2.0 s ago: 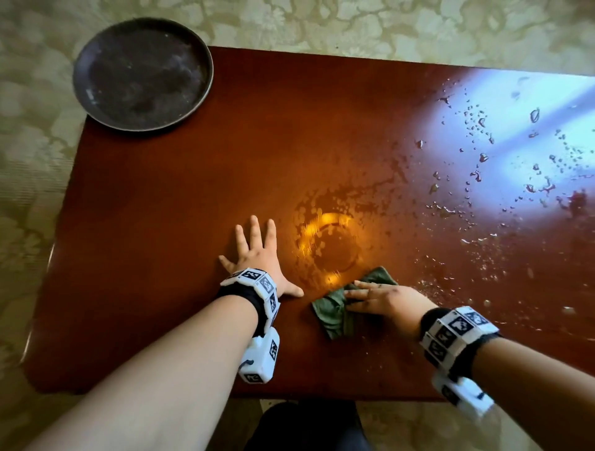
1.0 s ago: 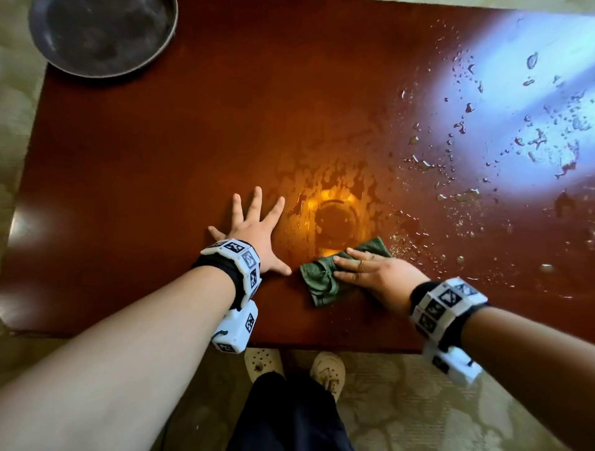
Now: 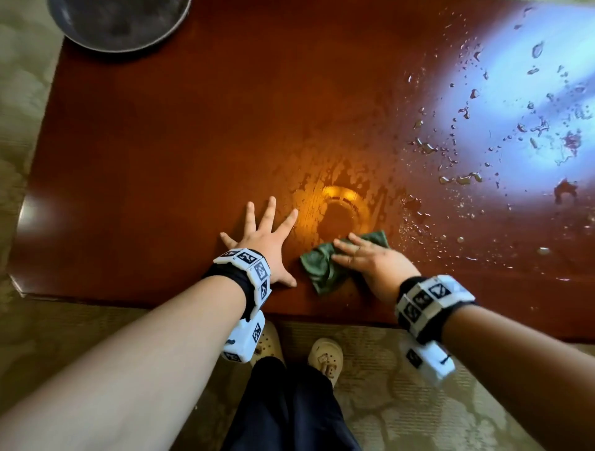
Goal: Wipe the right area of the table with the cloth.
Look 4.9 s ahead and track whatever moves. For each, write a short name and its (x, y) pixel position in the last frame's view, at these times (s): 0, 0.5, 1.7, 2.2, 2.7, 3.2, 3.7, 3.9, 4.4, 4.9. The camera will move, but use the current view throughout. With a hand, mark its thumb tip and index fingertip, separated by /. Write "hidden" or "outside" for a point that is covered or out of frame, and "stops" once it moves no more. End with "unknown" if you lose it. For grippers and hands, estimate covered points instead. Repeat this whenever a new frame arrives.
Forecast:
green cloth: (341, 261) (325, 229) (354, 308) (349, 230) (345, 160) (364, 57) (427, 19) (472, 19) (423, 13) (450, 38)
left hand: (295, 286)/(296, 212) (292, 286)/(288, 216) (301, 303)/(303, 228) (303, 286)/(302, 213) (322, 194)/(313, 135) (347, 98)/(330, 36) (377, 74)/(366, 24) (378, 76)/(373, 26) (377, 80)/(375, 25) (384, 93)/(382, 36)
right hand: (367, 266)/(329, 250) (344, 246)/(313, 223) (378, 334)/(344, 302) unknown

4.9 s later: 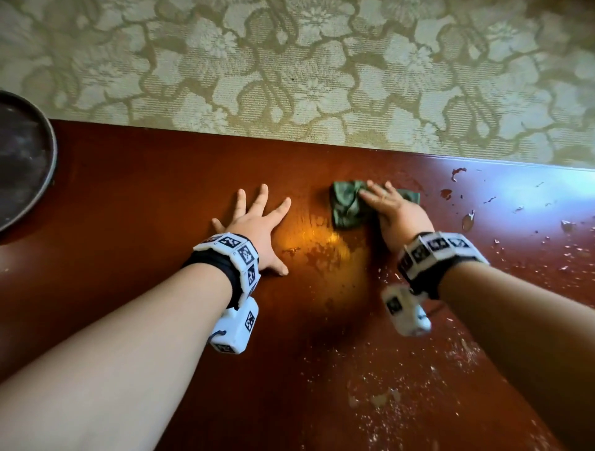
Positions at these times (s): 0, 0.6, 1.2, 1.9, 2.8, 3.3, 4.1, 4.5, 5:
green cloth: (367, 204) (318, 270) (336, 202) (314, 313) (319, 366) (334, 267) (347, 318) (309, 441) (325, 339)
left hand: (287, 275)/(289, 201) (275, 283)/(281, 206) (263, 318)/(277, 234) (259, 363)/(275, 274) (258, 362)/(278, 280) (264, 400)/(271, 299) (273, 403)/(261, 334) (270, 403)/(261, 335) outside/(254, 369)
right hand: (387, 214)/(359, 188) (336, 286)/(300, 260) (349, 220)/(329, 183) (340, 320)/(302, 299) (334, 391)/(309, 360) (338, 284)/(325, 253) (364, 335)/(339, 300) outside/(295, 429) (344, 365)/(317, 319)

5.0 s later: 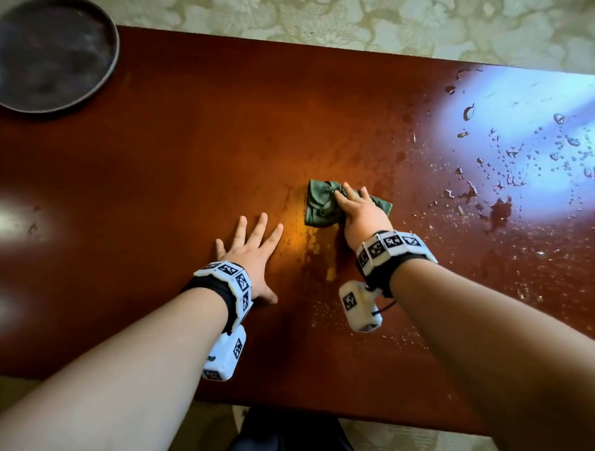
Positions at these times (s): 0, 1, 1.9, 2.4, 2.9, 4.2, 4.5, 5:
green cloth: (340, 204) (340, 207) (332, 241) (308, 365) (343, 252) (335, 285) (351, 201) (378, 112)
left hand: (277, 304)/(279, 226) (277, 302)/(276, 225) (257, 336)/(258, 263) (258, 344)/(259, 271) (278, 350)/(282, 281) (296, 274)/(298, 232) (324, 217)/(319, 179) (359, 139)/(340, 93)
right hand: (355, 223)/(334, 189) (355, 222)/(335, 191) (345, 252)/(331, 219) (332, 379)/(294, 368) (361, 275)/(338, 242) (365, 290)/(329, 272) (374, 199)/(343, 184) (400, 109)/(373, 97)

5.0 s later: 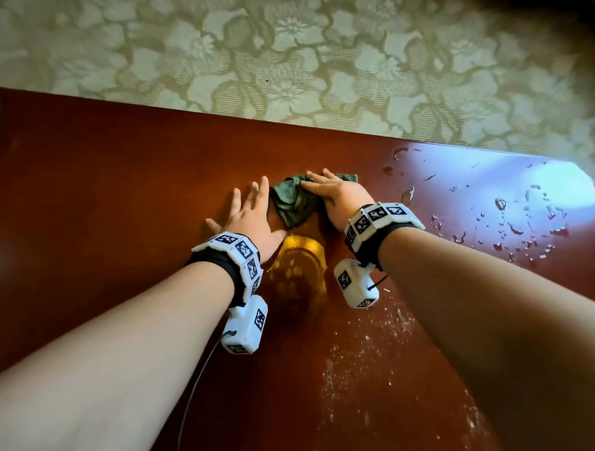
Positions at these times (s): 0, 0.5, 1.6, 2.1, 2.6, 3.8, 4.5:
green cloth: (308, 196) (384, 151) (369, 190) (350, 258) (366, 195) (355, 285) (349, 263)
left hand: (286, 227)/(263, 176) (318, 228)/(309, 181) (307, 268)/(311, 210) (305, 264)/(294, 209) (291, 272)/(273, 224) (299, 301)/(293, 254) (282, 330)/(279, 278)
right hand: (330, 195)/(302, 178) (404, 175)/(395, 144) (389, 201)/(364, 174) (370, 278)/(339, 253) (378, 206)/(364, 181) (371, 309)/(350, 277) (371, 273)/(345, 244)

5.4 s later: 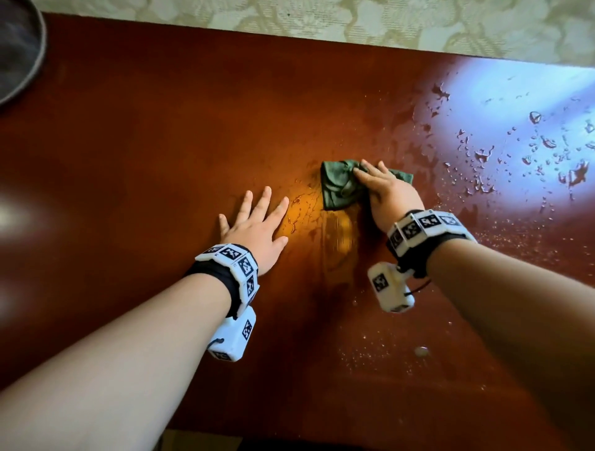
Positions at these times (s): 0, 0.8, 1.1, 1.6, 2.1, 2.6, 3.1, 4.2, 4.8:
green cloth: (357, 184) (368, 237) (378, 255) (356, 328) (371, 276) (328, 379) (345, 289) (268, 400) (363, 430)
left hand: (285, 235)/(285, 197) (305, 260)/(307, 223) (309, 280)/(308, 236) (311, 306)/(311, 252) (310, 307)/(311, 251) (301, 315)/(307, 268) (262, 342)/(263, 296) (220, 362)/(225, 324) (308, 372)/(314, 332)
right hand: (376, 188)/(354, 166) (397, 243)/(363, 226) (396, 280)/(375, 248) (395, 350)/(352, 320) (384, 310)/(370, 269) (366, 404)/(324, 381) (354, 322)/(344, 276) (297, 414)/(254, 396) (391, 423)/(350, 409)

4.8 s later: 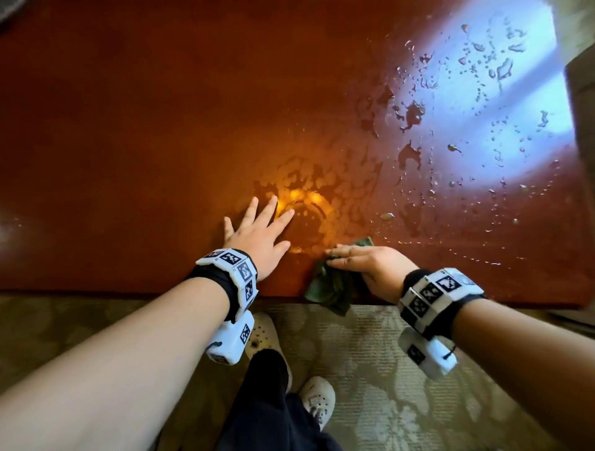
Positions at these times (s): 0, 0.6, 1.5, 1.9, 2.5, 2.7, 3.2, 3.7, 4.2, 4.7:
green cloth: (339, 276) (346, 204) (343, 196) (334, 151) (375, 36) (423, 19) (432, 7) (402, 47) (413, 7) (399, 81)
left hand: (289, 238)/(292, 207) (300, 220)/(305, 192) (300, 211)/(304, 184) (300, 153)/(301, 123) (343, 66)/(334, 32) (362, 59)/(355, 28) (378, 59)/(370, 28) (373, 59)/(372, 28) (367, 76)/(367, 37) (364, 76)/(365, 38)
right hand: (363, 266)/(327, 261) (368, 223)/(340, 204) (370, 195)/(337, 179) (357, 153)/(328, 132) (392, 33)/(375, 16) (437, 23)/(427, 5) (437, 11)/(429, 0) (413, 57)/(391, 46) (423, 16)/(409, 3) (416, 86)/(387, 86)

